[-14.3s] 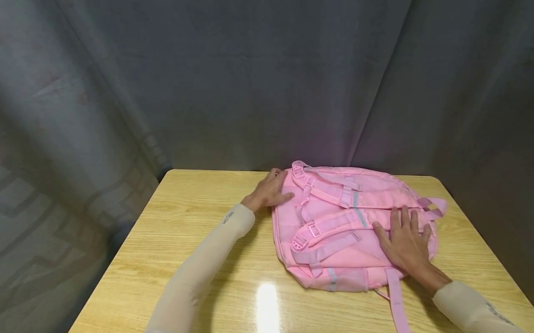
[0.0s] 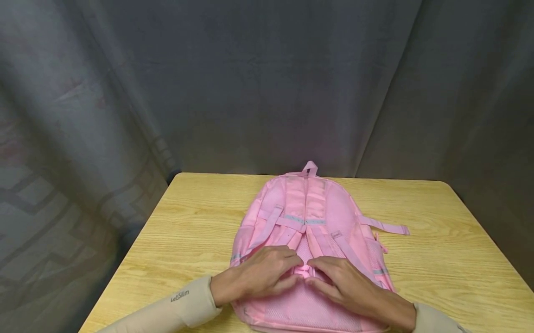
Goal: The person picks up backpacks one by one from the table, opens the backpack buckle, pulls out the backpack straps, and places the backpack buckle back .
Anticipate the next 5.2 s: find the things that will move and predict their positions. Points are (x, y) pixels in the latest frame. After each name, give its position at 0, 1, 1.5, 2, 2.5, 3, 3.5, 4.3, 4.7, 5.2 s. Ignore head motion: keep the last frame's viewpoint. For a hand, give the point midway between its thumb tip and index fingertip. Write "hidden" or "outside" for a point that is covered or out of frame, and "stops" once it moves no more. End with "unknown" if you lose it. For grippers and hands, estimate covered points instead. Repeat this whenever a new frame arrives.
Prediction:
left hand: (305, 275) (301, 272) (301, 271) (304, 280) (304, 289) (308, 274) (316, 269) (314, 274) stops
right hand: (310, 275) (316, 276) (320, 274) (320, 272) (318, 275) (318, 275) (316, 275) (314, 278) (321, 277) (323, 279)

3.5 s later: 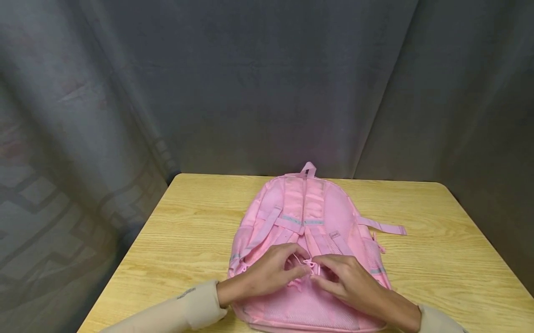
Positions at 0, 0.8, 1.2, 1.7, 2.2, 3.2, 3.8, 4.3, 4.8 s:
right hand: (314, 274) (312, 277) (319, 276) (321, 278) (320, 279) (326, 280) (322, 281) (327, 279) (327, 281)

